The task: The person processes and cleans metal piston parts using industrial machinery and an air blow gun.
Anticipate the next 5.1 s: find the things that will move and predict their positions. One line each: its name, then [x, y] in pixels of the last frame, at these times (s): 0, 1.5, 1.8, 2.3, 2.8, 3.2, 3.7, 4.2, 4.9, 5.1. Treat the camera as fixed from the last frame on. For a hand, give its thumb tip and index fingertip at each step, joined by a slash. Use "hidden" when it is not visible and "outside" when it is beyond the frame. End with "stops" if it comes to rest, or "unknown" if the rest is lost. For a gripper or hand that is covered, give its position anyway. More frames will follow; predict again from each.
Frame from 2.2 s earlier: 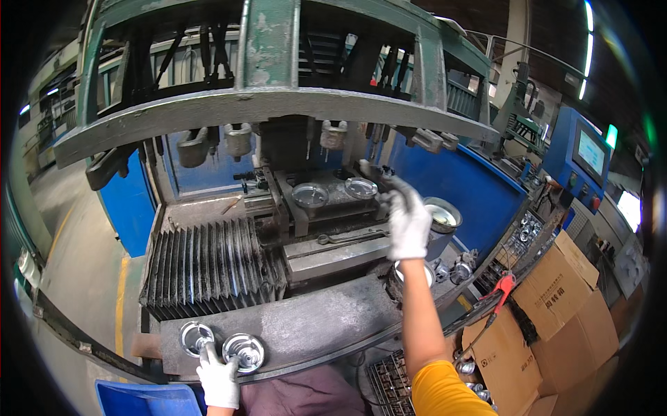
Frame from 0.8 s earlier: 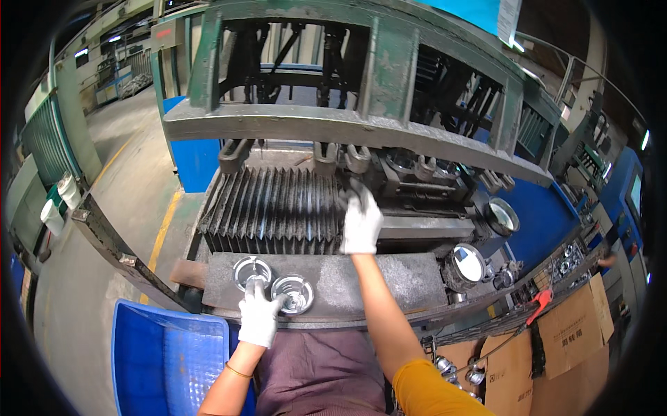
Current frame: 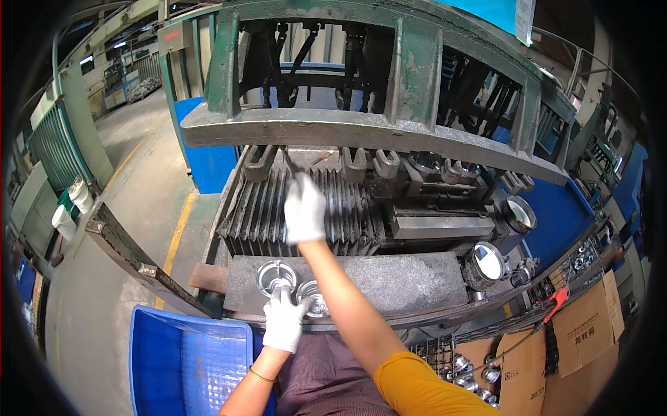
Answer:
small dark-handled brush: [292, 168] [481, 262] stops
shiny metal piston part: [276, 279] [311, 287] [437, 336] hidden hidden hidden hidden hidden hidden hidden
shiny metal piston part: [313, 298] [325, 312] [420, 377] hidden hidden hidden hidden hidden hidden hidden
shiny metal piston part: hidden hidden hidden hidden hidden outside outside outside [249, 313] [271, 302]
shiny metal piston part: hidden hidden hidden hidden outside outside outside outside [301, 343] [341, 287]
left hand: [303, 310]/[307, 301] [302, 318]/[311, 313] [409, 367]/[414, 361] [367, 378]/[382, 356] outside/[179, 407] outside outside outside [280, 356]/[271, 334] [272, 304]/[269, 282]
right hand: [296, 183]/[296, 170] [437, 305]/[447, 281] [422, 369]/[424, 343] [472, 414]/[474, 414] [459, 345]/[457, 345] [483, 353]/[479, 354] [467, 356]/[465, 357] [442, 358]/[443, 354] [295, 338]/[281, 295] [327, 280]/[333, 257]

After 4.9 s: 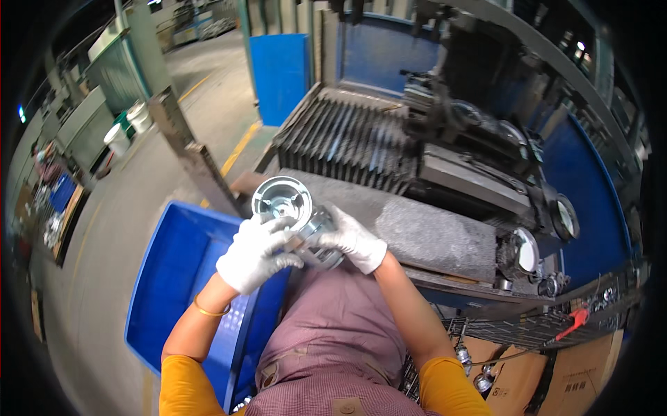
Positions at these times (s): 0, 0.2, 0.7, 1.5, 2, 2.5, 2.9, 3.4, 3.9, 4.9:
shiny metal piston part: [466, 112] [466, 112] [466, 112] [466, 112] [466, 112] [466, 112] [466, 112] [364, 75] [406, 218] [432, 215]
shiny metal piston part: [512, 134] [512, 134] [512, 134] [512, 134] [512, 134] [512, 134] [512, 134] [459, 126] [451, 235] [488, 227]
shiny metal piston part: [281, 204] [306, 209] [296, 192] [289, 189] stops
shiny metal piston part: [321, 237] [378, 208] [363, 205] [330, 198] [335, 199] [331, 200] [330, 196] [330, 196] [330, 196] [334, 192]
offset metal wrench: [479, 168] [479, 168] [479, 168] [382, 138] [402, 106] [385, 114] [392, 136] stops
left hand: [296, 261]/[295, 234] [307, 214]/[310, 191] [303, 218]/[299, 208] [329, 217]/[330, 210] [332, 219]/[334, 215] [338, 229]/[336, 209] [339, 108]/[346, 88] [333, 104]/[336, 95] [389, 191]/[387, 203] [281, 204]/[278, 199]
right hand: [316, 240]/[318, 204] [367, 201]/[378, 186] [368, 227]/[370, 218] [414, 155]/[414, 151] [401, 122]/[403, 109] [408, 141]/[407, 129] [420, 117]/[422, 104] [468, 159]/[467, 149] [462, 231]/[461, 239] [342, 220]/[336, 207]

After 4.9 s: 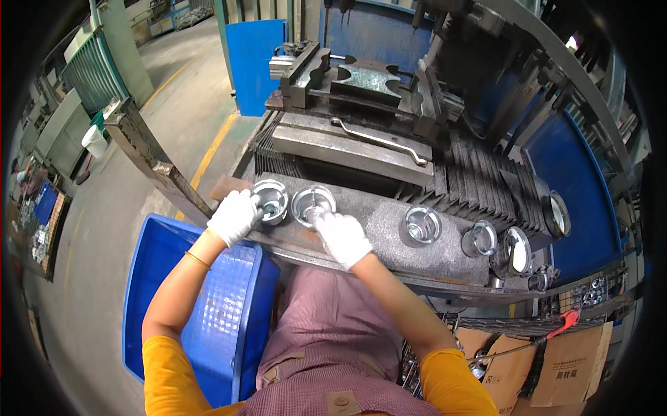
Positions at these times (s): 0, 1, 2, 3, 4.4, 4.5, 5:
shiny metal piston part: [421, 226] [421, 226] [421, 226] [421, 226] [335, 218] stops
shiny metal piston part: [268, 201] [326, 76] [328, 76] [328, 71] stops
shiny metal piston part: [314, 205] [402, 91] [396, 90] stops
red air blow gun: [568, 320] [568, 320] [568, 320] [568, 320] [361, 248] [356, 247] [355, 244]
left hand: [257, 218]/[254, 213] [311, 96]/[316, 88] [318, 92]/[317, 85] [388, 191]/[399, 157] [339, 234]/[317, 189] [340, 235]/[314, 188] [338, 235]/[311, 189]
right hand: [324, 232]/[317, 219] [406, 108]/[399, 105] [405, 108]/[398, 106] [493, 188]/[504, 170] [353, 260]/[357, 260] [351, 258]/[355, 259] [348, 257]/[353, 257]

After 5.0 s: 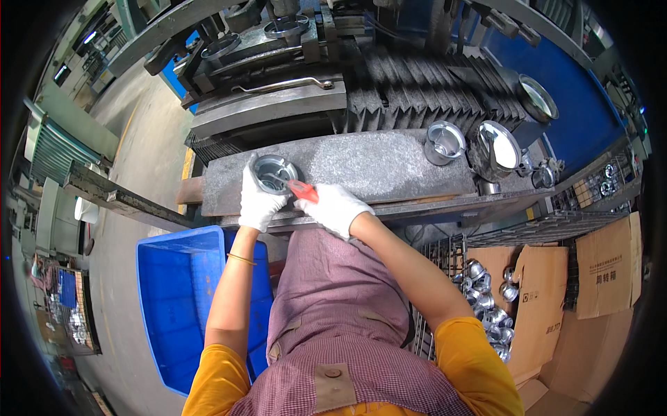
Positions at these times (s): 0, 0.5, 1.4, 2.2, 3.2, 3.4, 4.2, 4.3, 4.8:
shiny metal piston part: [274, 174] [274, 175] [278, 173] [277, 177] [246, 169] stops
shiny metal piston part: [444, 142] [444, 142] [444, 142] [444, 142] [435, 144] [394, 143] [299, 165] stops
red air blow gun: [303, 190] [304, 191] [319, 185] [325, 207] [483, 206] [466, 208] [330, 192] stops
left hand: [293, 188]/[252, 154] [296, 188]/[255, 156] [293, 186]/[256, 155] [294, 191]/[253, 158] [428, 165]/[424, 142] [385, 170]/[373, 147] [312, 181]/[276, 143] stops
right hand: [298, 205]/[311, 204] [300, 204]/[313, 204] [314, 197]/[325, 197] [321, 219]/[334, 217] [468, 210]/[464, 201] [449, 211]/[444, 203] [325, 207]/[334, 205] stops

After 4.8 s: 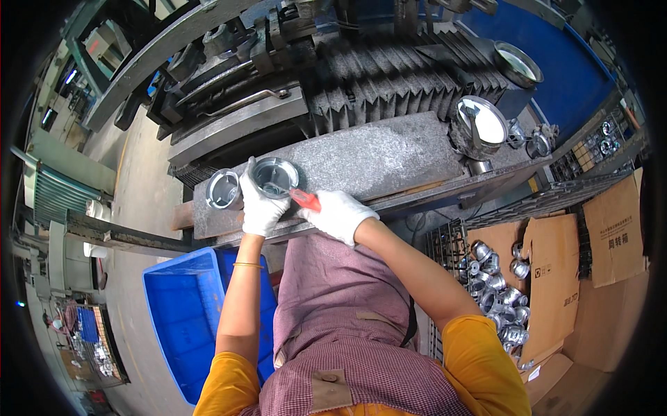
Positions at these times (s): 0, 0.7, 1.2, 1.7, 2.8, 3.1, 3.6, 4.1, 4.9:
small dark-handled brush: [472, 121] [472, 121] [472, 121] [472, 121] [472, 121] [474, 118] outside outside [461, 16]
shiny metal piston part: [275, 178] [278, 175] [279, 175] [279, 174] [289, 182] [274, 185] stops
red air blow gun: [305, 200] [314, 183] [316, 182] [333, 197] [589, 146] [589, 184] stops
left hand: [292, 190]/[252, 161] [296, 183]/[254, 157] [297, 184]/[253, 157] [298, 183]/[256, 156] [285, 208]/[276, 184] [275, 209]/[274, 195] [276, 218]/[273, 200] [280, 209]/[280, 197] [276, 217]/[274, 202]
right hand: [303, 215]/[315, 210] [310, 196]/[320, 194] [312, 196]/[322, 195] [328, 212]/[339, 203] [568, 147]/[575, 149] [489, 157]/[488, 128] outside outside [471, 23]/[466, 14]

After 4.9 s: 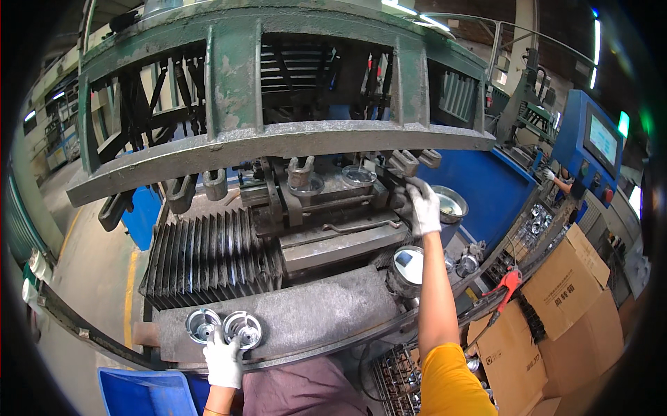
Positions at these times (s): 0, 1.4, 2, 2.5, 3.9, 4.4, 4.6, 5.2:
small dark-handled brush: [400, 179] [207, 212] [178, 234] [421, 262] hidden hidden hidden hidden
left hand: [241, 353]/[240, 340] [249, 344]/[251, 335] [253, 343]/[249, 336] [236, 347]/[235, 337] [317, 413]/[332, 388] outside outside outside
right hand: [408, 187]/[405, 179] [207, 225]/[208, 215] [175, 241]/[173, 233] [428, 265]/[427, 259] outside [438, 367]/[443, 361] [390, 356]/[388, 344] [397, 382]/[396, 379]

